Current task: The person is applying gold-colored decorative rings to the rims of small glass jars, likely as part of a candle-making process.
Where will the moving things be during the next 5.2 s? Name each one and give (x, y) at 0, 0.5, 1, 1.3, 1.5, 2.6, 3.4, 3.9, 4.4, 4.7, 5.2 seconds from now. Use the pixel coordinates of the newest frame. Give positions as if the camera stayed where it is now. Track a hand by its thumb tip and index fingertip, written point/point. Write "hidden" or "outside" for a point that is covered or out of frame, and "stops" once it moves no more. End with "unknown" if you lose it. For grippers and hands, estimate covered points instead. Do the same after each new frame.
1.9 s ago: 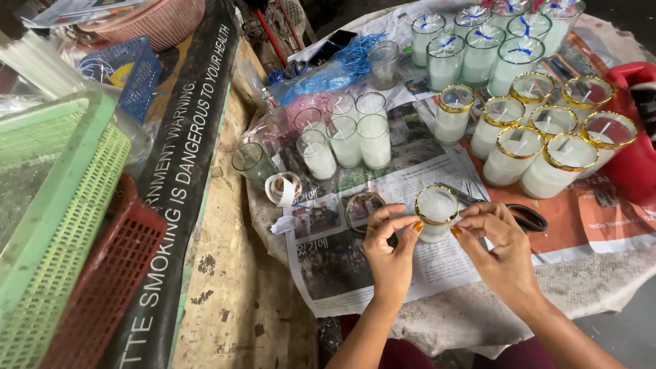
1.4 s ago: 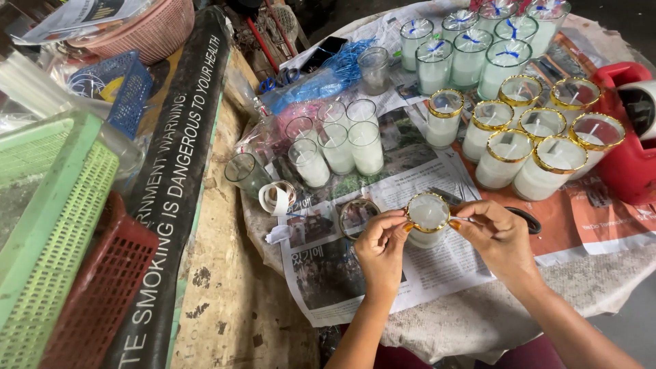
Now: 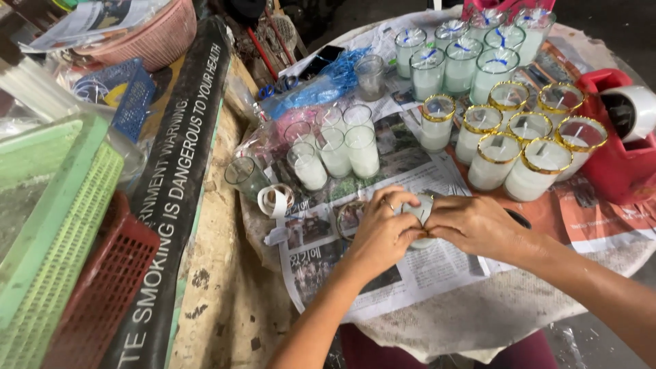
small glass candle with gold rim: (421, 217) (419, 214) (436, 144) (441, 145) stops
small glass candle: (362, 152) (362, 152) (362, 152) (362, 152) (362, 152) (370, 144) (418, 203) stops
roll of thin gold tape: (355, 219) (355, 219) (355, 219) (355, 219) (355, 219) (355, 219) (359, 222) (381, 229) (377, 230) (376, 235) (381, 240)
left hand: (426, 232)/(416, 231) (410, 215)/(406, 195) (371, 161)/(373, 139) (316, 233)/(321, 220) (324, 238)/(328, 230) (386, 153)/(356, 157) (354, 242)/(358, 244) (385, 257)/(388, 251) (396, 257)/(393, 254) (397, 258)/(392, 260) (411, 262)/(387, 274)
right hand: (428, 232)/(435, 232) (418, 234)/(417, 181) (426, 159)/(432, 118) (442, 176)/(446, 141) (442, 242)/(443, 210) (471, 252)/(468, 232) (463, 264)/(454, 241) (422, 257)/(417, 230) (414, 252)/(410, 236) (416, 242)/(411, 239) (426, 246)/(426, 248)

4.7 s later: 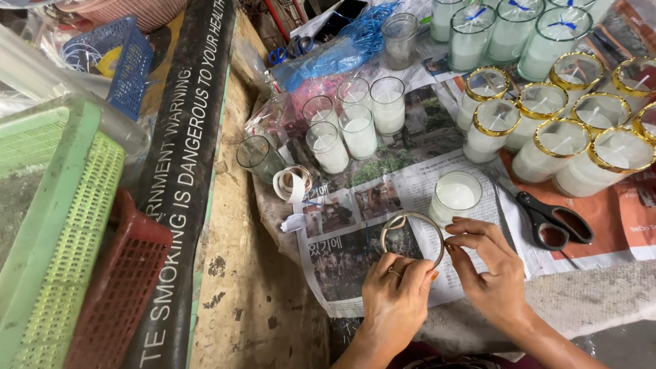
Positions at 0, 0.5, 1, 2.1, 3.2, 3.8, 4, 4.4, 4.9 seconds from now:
small glass candle: (455, 199) (455, 199) (455, 199) (455, 199) (455, 199) (459, 204) (460, 207) (457, 208) (463, 210)
roll of thin gold tape: (412, 242) (418, 249) (382, 203) (387, 196) (389, 194) (396, 182) (403, 182) (405, 193) (411, 210)
left hand: (433, 267)/(428, 269) (452, 276)/(424, 287) (413, 223)/(386, 238) (420, 214)/(395, 225) (421, 215)/(398, 224) (424, 202)/(401, 209) (433, 207)/(407, 208) (442, 212)/(413, 223) (449, 234)/(418, 236)
right hand: (453, 246)/(447, 243) (464, 251)/(464, 253) (496, 218)/(495, 221) (500, 216)/(498, 217) (492, 186)/(491, 180) (451, 232)/(468, 174) (456, 231)/(469, 185) (467, 230)/(452, 180) (452, 232)/(471, 186)

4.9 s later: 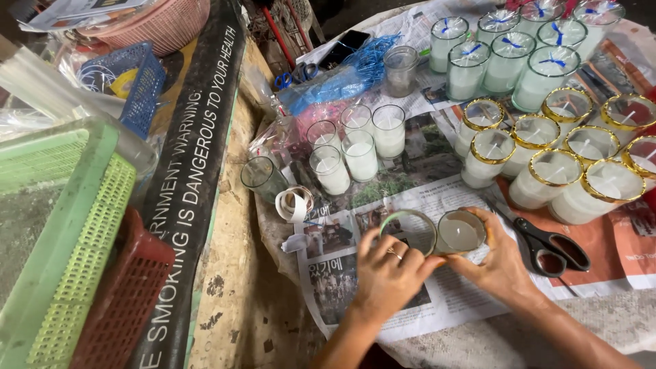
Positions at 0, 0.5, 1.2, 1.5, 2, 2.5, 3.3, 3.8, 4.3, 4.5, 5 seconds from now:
small glass candle: (459, 235) (460, 243) (458, 241) (465, 240) (460, 244) (455, 238) (462, 243) (454, 248) (455, 240) (459, 241) (461, 247)
roll of thin gold tape: (408, 234) (397, 196) (413, 207) (412, 234) (403, 213) (407, 215) (386, 199) (418, 194) (416, 207) (406, 231) (378, 212)
left hand: (446, 258)/(415, 260) (418, 222)/(400, 221) (433, 231)/(414, 230) (446, 248)/(428, 264) (427, 247)/(401, 242) (439, 242)/(418, 242) (406, 227)/(387, 226) (432, 225)/(416, 218) (436, 234)/(417, 231) (443, 249)/(423, 259) (400, 242)/(380, 238)
right hand: (449, 256)/(467, 211) (455, 264)/(455, 219) (455, 270)/(454, 214) (468, 272)/(466, 212) (455, 267)/(455, 218) (465, 263)/(442, 207) (448, 274)/(455, 218) (461, 271)/(454, 220) (466, 261)/(471, 218) (459, 276)/(458, 208) (457, 272)/(459, 221)

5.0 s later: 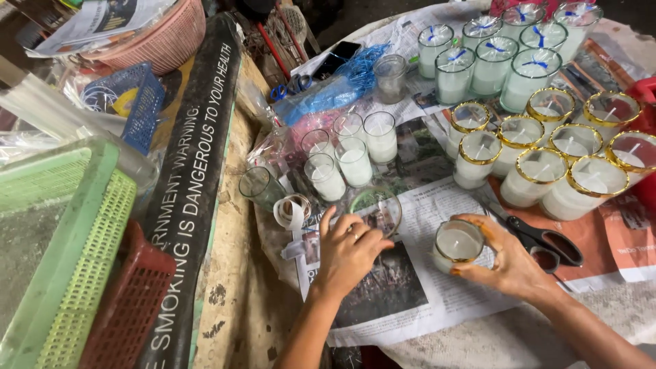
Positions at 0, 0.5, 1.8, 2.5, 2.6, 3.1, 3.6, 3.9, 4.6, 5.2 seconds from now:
small glass candle: (457, 246) (450, 248) (458, 250) (456, 253) (456, 253) (456, 253) (456, 253) (456, 253) (455, 250) (442, 235)
roll of thin gold tape: (374, 214) (414, 193) (401, 222) (405, 219) (406, 221) (402, 221) (402, 219) (394, 216) (366, 230) (366, 230)
black-handled scissors: (530, 236) (530, 236) (530, 236) (528, 238) (529, 237) (543, 235) (443, 246) (470, 241) (501, 236) (513, 236)
left hand: (397, 243)/(378, 240) (428, 223)/(413, 217) (421, 255)/(399, 250) (429, 237)/(410, 252) (429, 237)/(409, 255) (411, 246)/(405, 257) (407, 239)/(409, 253) (406, 236)/(403, 245) (464, 276)/(434, 230) (459, 261)/(407, 210)
right hand: (454, 270)/(454, 221) (456, 269)/(440, 224) (449, 274)/(450, 225) (547, 265)/(549, 248) (548, 261)/(553, 242) (601, 253)/(553, 203) (502, 220)/(501, 236) (500, 194)/(493, 213) (540, 254)/(531, 226) outside

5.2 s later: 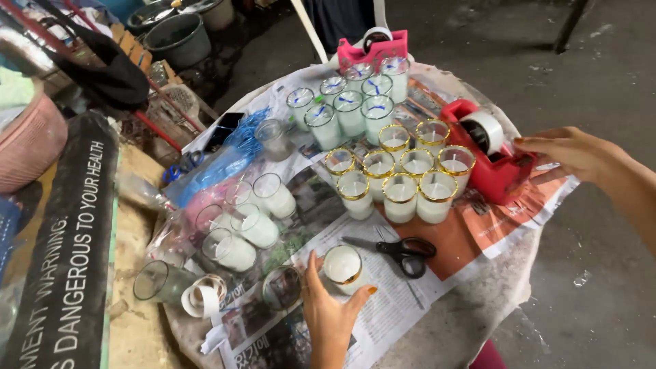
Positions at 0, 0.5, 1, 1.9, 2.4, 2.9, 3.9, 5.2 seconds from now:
small glass candle: (343, 270) (341, 271) (341, 271) (341, 271) (341, 271) (346, 270) (343, 270) (327, 271)
left hand: (371, 286)/(313, 255) (330, 313)/(278, 284) (321, 311)/(310, 294) (336, 302)/(338, 302) (331, 291)/(334, 286) (337, 282)/(332, 278) (351, 283)/(346, 278) (348, 281)/(327, 277)
right hand: (514, 142)/(514, 147) (549, 163)/(546, 161) (485, 229)/(474, 226) (382, 289)/(377, 287) (377, 280)/(374, 275) (375, 270)/(375, 265) (358, 279)/(358, 277) (531, 132)/(539, 145)

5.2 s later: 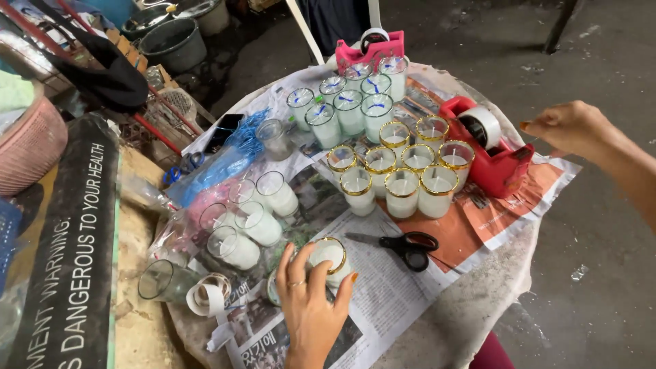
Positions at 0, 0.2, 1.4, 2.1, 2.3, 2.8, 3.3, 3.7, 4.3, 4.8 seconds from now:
left hand: (350, 271)/(329, 267) (330, 280)/(316, 274) (335, 281)/(305, 234) (343, 287)/(333, 288) (339, 287)/(337, 294) (329, 289)/(329, 289) (321, 282)/(321, 279) (320, 275)/(319, 272) (319, 268)/(317, 268) (340, 273)/(335, 271)
right hand: (523, 123)/(531, 136) (511, 132)/(519, 137) (484, 212)/(473, 213) (369, 265)/(367, 269) (396, 233)/(377, 239) (373, 268)/(370, 270) (365, 267)/(364, 266) (362, 266)/(360, 261) (365, 252)/(365, 245) (347, 271)/(343, 267)

